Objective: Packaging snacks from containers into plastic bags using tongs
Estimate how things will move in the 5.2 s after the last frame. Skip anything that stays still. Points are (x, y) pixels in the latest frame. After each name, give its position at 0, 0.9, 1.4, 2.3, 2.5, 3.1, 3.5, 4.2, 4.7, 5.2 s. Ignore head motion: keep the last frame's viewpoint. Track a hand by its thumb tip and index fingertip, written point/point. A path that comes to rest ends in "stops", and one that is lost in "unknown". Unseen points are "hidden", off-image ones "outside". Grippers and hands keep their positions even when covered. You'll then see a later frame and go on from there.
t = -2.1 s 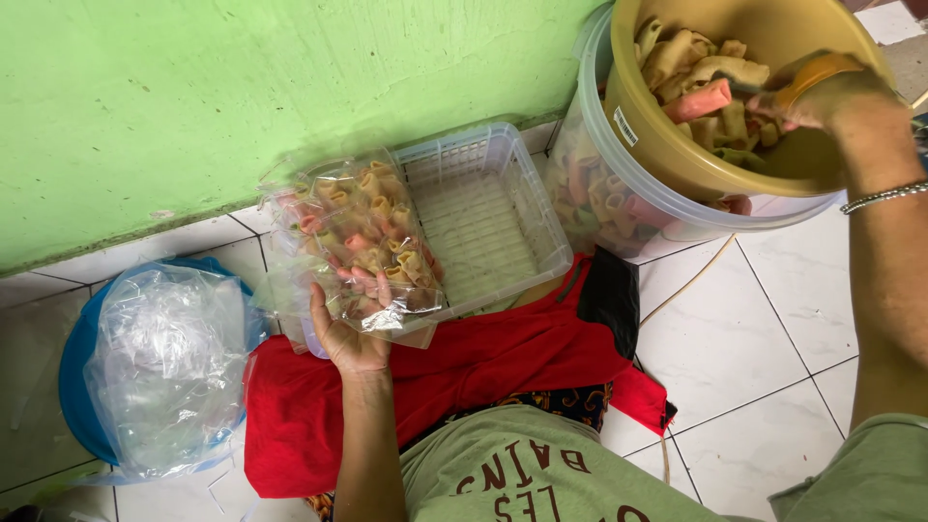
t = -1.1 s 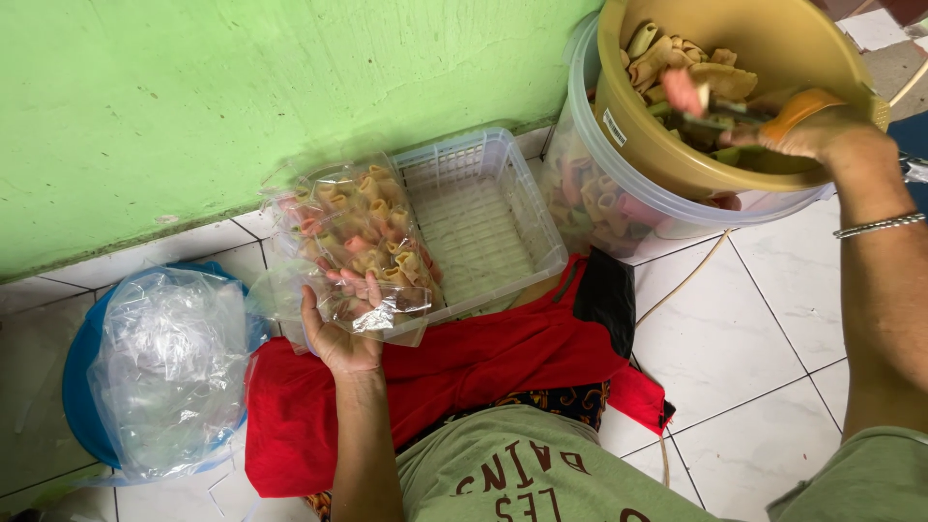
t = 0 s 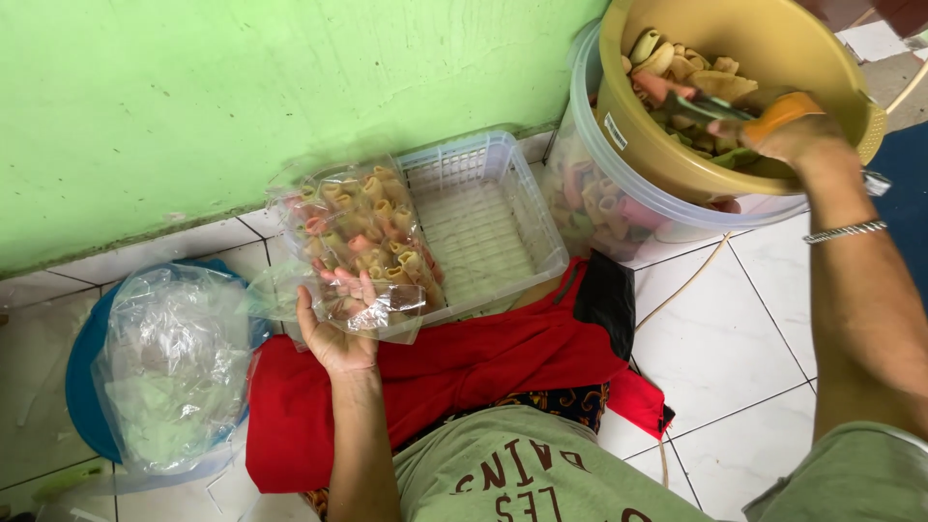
metal tongs: (747, 123) (540, 295) (487, 289) (487, 287) (482, 287) (482, 287) (494, 281) (474, 280) (453, 293) (719, 115)
clear plastic bag: (336, 300) (305, 286) (336, 264) (320, 267) (331, 253) (333, 262) (334, 264) (366, 280) (359, 285) (343, 279)
pink rolled snack: (660, 88) (418, 282) (396, 270) (385, 266) (378, 267) (382, 264) (369, 269) (366, 277) (340, 287) (278, 307)
left hand: (302, 290)/(315, 261) (299, 288)/(299, 249) (379, 260)/(381, 264) (349, 269)/(351, 254) (348, 267)/(365, 255) (353, 262)/(356, 255) (336, 267)/(342, 267) (419, 277)/(389, 258) (344, 274)/(363, 283) (288, 290)/(292, 287)
right hand: (708, 129)/(741, 136) (506, 316)/(493, 263) (472, 308)/(462, 266) (470, 302)/(465, 268) (459, 305)/(456, 268) (463, 295)/(456, 270) (476, 286)/(470, 263) (452, 289)/(446, 266) (435, 302)/(425, 281) (687, 143)/(710, 98)

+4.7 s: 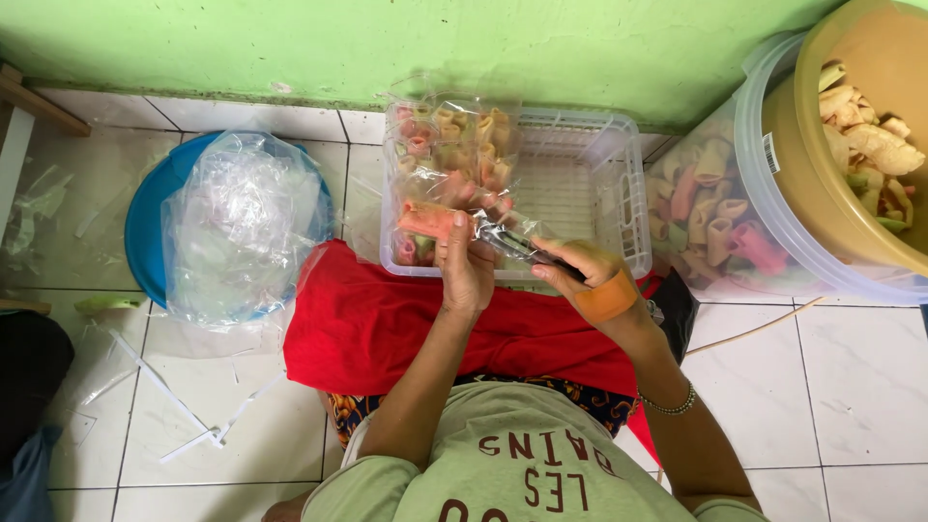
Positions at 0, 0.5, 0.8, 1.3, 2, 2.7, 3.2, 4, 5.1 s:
metal tongs: (558, 265) (924, 179) outside outside (751, 282) (658, 250) (647, 251) (586, 267) (570, 282)
clear plastic bag: (464, 225) (442, 213) (442, 213) (442, 212) (459, 218) (449, 215) (452, 217) (439, 220) (458, 223)
pink rolled snack: (434, 220) (368, 216) (367, 217) (368, 216) (385, 218) (390, 223) (392, 224) (384, 221) (411, 219)
pale yellow rolled snack: hidden hidden (890, 142) (885, 119) (582, 225) (513, 210) (502, 219) (492, 231) (495, 227)
left hand: (455, 209)/(468, 224) (387, 205)/(391, 204) (386, 203)/(392, 184) (388, 202)/(392, 184) (404, 208)/(410, 184) (398, 208)/(409, 191) (398, 209)/(410, 190) (403, 206)/(413, 194) (447, 215)/(442, 211)
right hand: (537, 268)/(534, 243) (875, 197)/(917, 158) (910, 200)/outside (904, 184)/outside (665, 284)/(672, 225) (598, 256)/(592, 201) (594, 254)/(588, 214) (566, 275)/(563, 249) (551, 286)/(551, 258)

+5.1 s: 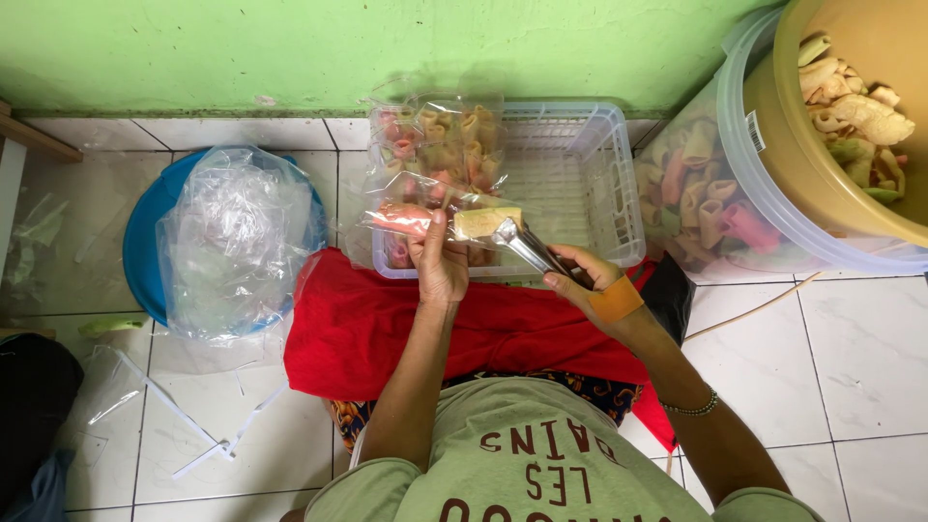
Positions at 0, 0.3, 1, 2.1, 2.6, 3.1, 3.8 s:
metal tongs: (566, 271) (547, 274) (538, 279) (555, 274) (562, 273) (558, 265) (635, 246)
pink rolled snack: (403, 219) (409, 216) (404, 218) (437, 225) (432, 222) (418, 226) (398, 224)
pale yellow rolled snack: (487, 222) (481, 215) (481, 207) (473, 205) (479, 205) (450, 204) (396, 201)
left hand: (439, 213)/(433, 209) (458, 213)/(448, 208) (427, 217)/(428, 213) (485, 222)/(471, 216) (453, 214)/(446, 216) (443, 208)/(435, 213) (405, 204)/(411, 205)
right hand: (547, 276)/(545, 249) (529, 277)/(534, 250) (526, 272)/(528, 251) (523, 273)/(533, 241) (528, 272)/(538, 242) (533, 269)/(537, 238) (626, 236)/(637, 204)

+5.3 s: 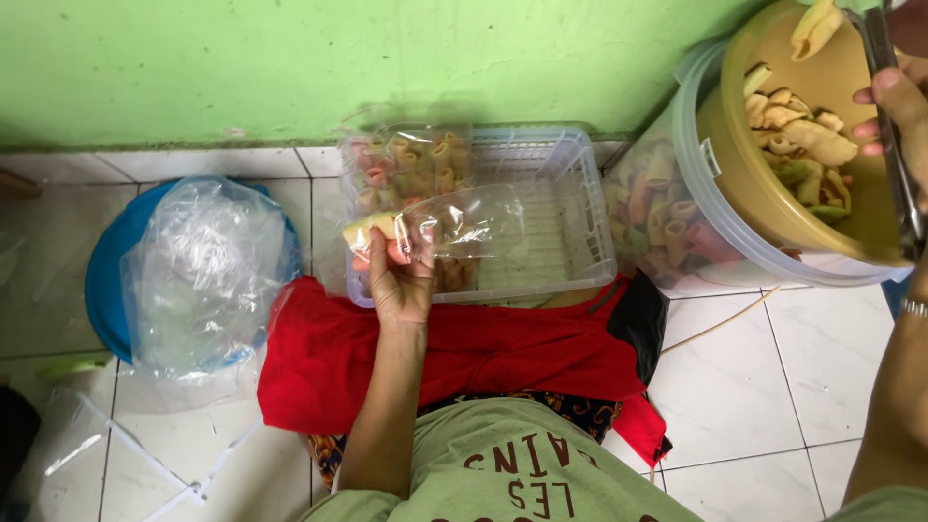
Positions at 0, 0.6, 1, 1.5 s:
metal tongs: (892, 123) (585, 232) (564, 238) (574, 247)
yellow tube snack: (816, 28) (499, 181) (472, 202) (442, 226)
right hand: (880, 75)/(871, 71) (567, 236)/(580, 187) (540, 245)/(555, 197) (546, 260)/(553, 210)

